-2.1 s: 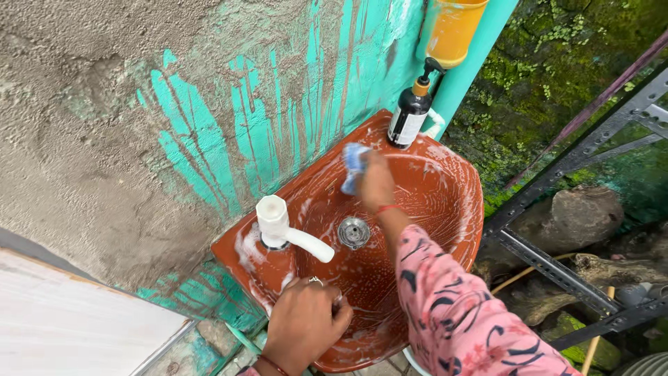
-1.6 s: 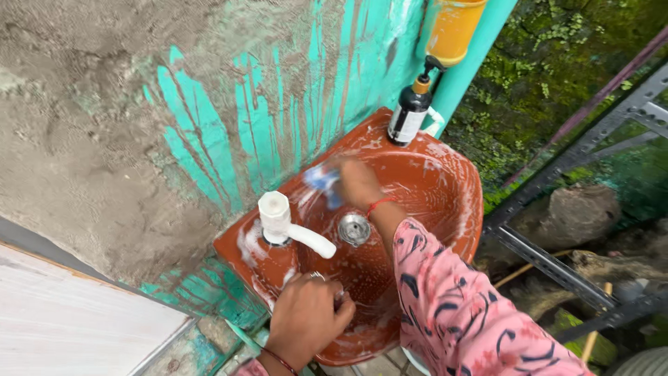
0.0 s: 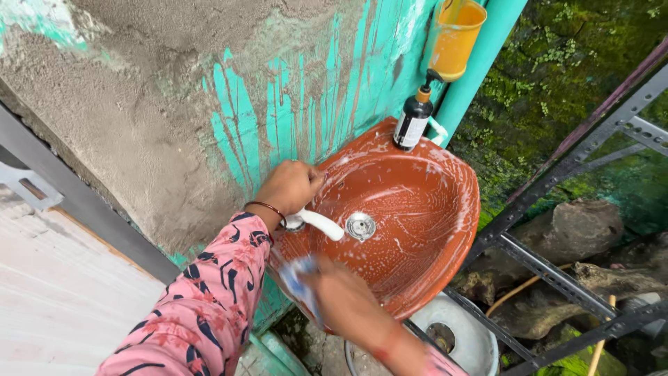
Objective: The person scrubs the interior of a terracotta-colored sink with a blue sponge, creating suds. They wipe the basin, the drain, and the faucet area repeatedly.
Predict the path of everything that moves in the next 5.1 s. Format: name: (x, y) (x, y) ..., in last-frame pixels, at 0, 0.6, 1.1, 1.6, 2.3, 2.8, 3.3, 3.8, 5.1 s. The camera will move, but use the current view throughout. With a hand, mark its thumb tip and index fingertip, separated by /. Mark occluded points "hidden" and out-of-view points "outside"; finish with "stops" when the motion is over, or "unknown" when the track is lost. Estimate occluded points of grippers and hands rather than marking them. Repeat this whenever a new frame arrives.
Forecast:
blue sponge cloth: (301, 280) (281, 237) (271, 239) (319, 266) (281, 245) (279, 246) (280, 245) (283, 256) (301, 207)
left hand: (322, 178)/(320, 183) (304, 202)/(302, 178) (302, 203)/(299, 177) (305, 203)/(299, 182) (303, 206)/(298, 185) (302, 202)/(301, 183) (299, 204)/(298, 183) (296, 204)/(295, 184) (275, 212)/(276, 191)
right hand: (317, 296)/(299, 279) (291, 255)/(290, 244) (282, 251)/(292, 246) (334, 283)/(330, 278) (290, 267)/(290, 262) (294, 258)/(294, 254) (295, 263)/(297, 259) (304, 272)/(290, 254) (302, 227)/(307, 228)

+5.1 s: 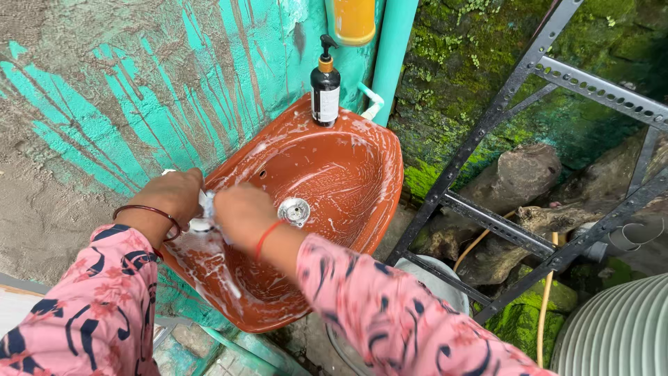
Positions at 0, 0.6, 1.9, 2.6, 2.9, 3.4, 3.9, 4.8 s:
blue sponge cloth: (211, 207) (214, 208) (224, 217) (208, 205) (207, 202) (227, 217) (219, 209) (208, 204)
left hand: (188, 216)/(187, 194) (185, 205)/(186, 189) (189, 203)/(189, 186) (192, 205)/(189, 186) (190, 203)/(189, 184) (192, 199)/(191, 181) (194, 203)/(189, 179) (189, 199)/(190, 180)
right hand: (215, 228)/(223, 228) (236, 223)/(241, 217) (216, 231)/(233, 229) (222, 236)/(231, 229) (230, 219)/(233, 215) (221, 232)/(235, 226) (237, 227)/(239, 225) (227, 222)/(227, 210)

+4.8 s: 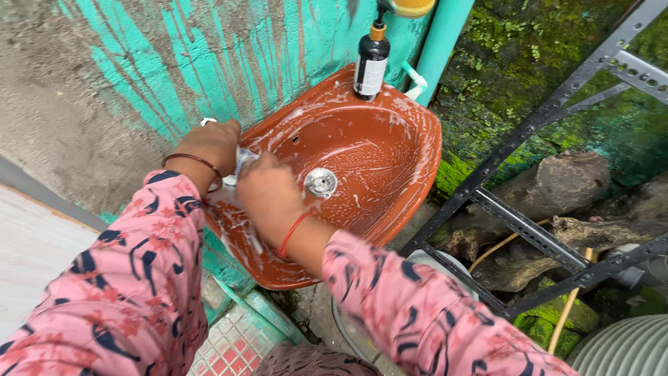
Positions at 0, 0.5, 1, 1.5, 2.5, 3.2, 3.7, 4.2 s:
blue sponge cloth: (245, 162) (247, 170) (249, 173) (245, 162) (245, 166) (247, 165) (244, 168) (249, 186)
right hand: (260, 182)/(262, 170) (251, 185)/(263, 182) (260, 185)/(263, 183) (261, 191)/(262, 185) (260, 187)/(262, 174) (262, 186)/(265, 167) (251, 197)/(264, 180) (248, 194)/(256, 184)

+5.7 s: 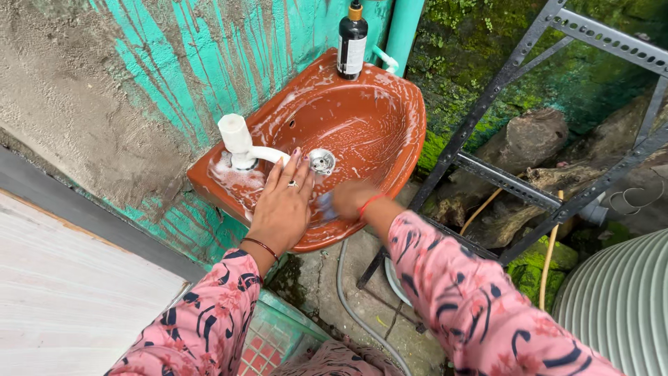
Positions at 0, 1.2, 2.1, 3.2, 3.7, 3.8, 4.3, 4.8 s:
blue sponge cloth: (327, 205) (327, 202) (322, 204) (326, 178) (287, 190) (283, 188) (306, 202) (347, 200)
left hand: (306, 204)/(307, 174) (298, 199)/(312, 176) (306, 197)/(318, 174) (255, 138)/(231, 119) (253, 128)/(225, 124) (252, 130)/(226, 123) (280, 161)/(286, 145) (291, 167)/(278, 160)
right hand: (335, 213)/(338, 210) (332, 210)/(328, 205) (322, 215)/(330, 210) (333, 202)/(335, 195) (298, 205)/(291, 194) (288, 203)/(282, 189) (311, 218)/(309, 204) (356, 208)/(361, 196)

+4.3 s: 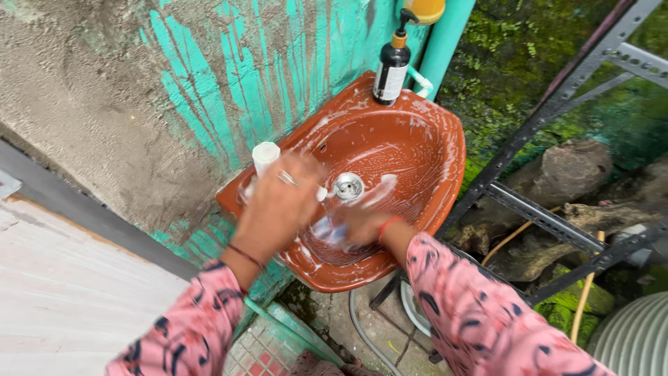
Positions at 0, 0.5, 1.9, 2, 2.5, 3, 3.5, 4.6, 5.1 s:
blue sponge cloth: (331, 230) (374, 230) (335, 239) (369, 209) (349, 246) (360, 242) (347, 208) (398, 216) (399, 219)
left hand: (313, 195)/(320, 179) (323, 200)/(310, 192) (346, 201)/(345, 188) (343, 202)/(343, 189) (349, 202)/(347, 182) (339, 223)/(339, 206) (352, 224)/(352, 213) (403, 229)/(384, 216) (403, 236)/(385, 219)
right hand: (336, 247)/(334, 231) (383, 239)/(388, 226) (349, 249)/(334, 238) (385, 223)/(385, 206) (349, 245)/(338, 233) (362, 243)/(347, 235) (350, 241)/(339, 232) (405, 178)/(413, 189) (405, 180)/(411, 190)

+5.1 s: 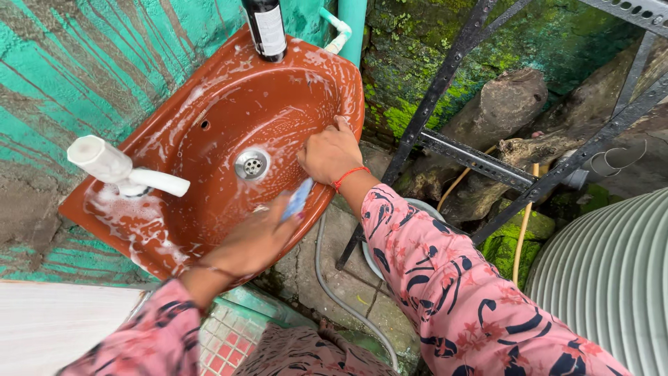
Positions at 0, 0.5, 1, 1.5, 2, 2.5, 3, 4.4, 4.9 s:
blue sponge cloth: (297, 200) (183, 213) (189, 236) (194, 246) (303, 191) (297, 197) (291, 202) (291, 204) (301, 164)
left hand: (297, 219)/(286, 200) (181, 243)/(183, 216) (187, 272)/(192, 232) (207, 278)/(202, 250) (300, 210)/(291, 198) (312, 218)/(291, 221) (317, 226)/(275, 189) (313, 228)/(278, 213) (290, 195)/(258, 165)
right hand: (303, 152)/(317, 163) (302, 153)/(317, 163) (301, 154)/(316, 162) (301, 153)/(318, 162) (303, 150)/(314, 160) (266, 195)/(278, 204) (284, 189)/(299, 183) (293, 193)/(314, 185) (291, 199)/(303, 185)

